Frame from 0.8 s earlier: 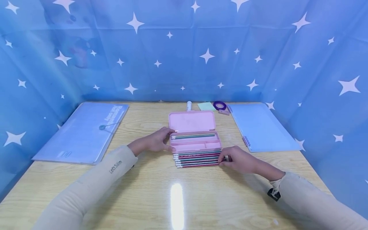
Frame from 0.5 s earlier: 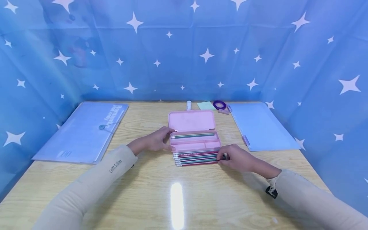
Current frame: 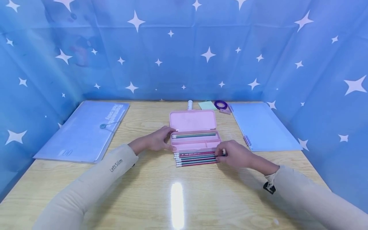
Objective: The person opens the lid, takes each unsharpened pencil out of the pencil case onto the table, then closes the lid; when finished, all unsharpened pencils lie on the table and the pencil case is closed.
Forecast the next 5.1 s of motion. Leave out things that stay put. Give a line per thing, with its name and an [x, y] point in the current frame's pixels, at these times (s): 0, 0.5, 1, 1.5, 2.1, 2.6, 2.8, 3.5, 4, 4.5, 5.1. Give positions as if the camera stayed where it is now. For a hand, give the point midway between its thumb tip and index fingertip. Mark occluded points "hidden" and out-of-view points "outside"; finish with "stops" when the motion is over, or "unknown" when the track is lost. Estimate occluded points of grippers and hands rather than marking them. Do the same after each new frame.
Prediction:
green striped pencil: [194, 137] [194, 137] [194, 137] [195, 137] [200, 150] [202, 166] stops
right hand: [221, 158] [215, 136] [213, 137] [216, 136] [225, 149] [226, 162] [225, 162] [225, 158] [213, 136] [214, 137] [221, 140]

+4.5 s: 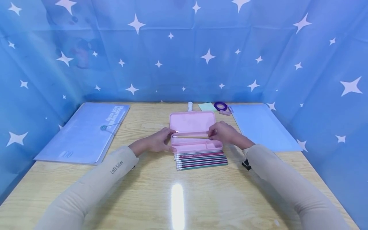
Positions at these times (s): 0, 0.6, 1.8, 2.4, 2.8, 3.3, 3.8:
pink pencil case: [195, 134] [195, 134] [195, 134] [195, 134] [195, 134] [195, 133] [198, 140]
yellow pencil: [194, 137] [198, 140] [203, 169] stops
right hand: [214, 138] [220, 141] [225, 167] [224, 149] [223, 136] [221, 135] [221, 141]

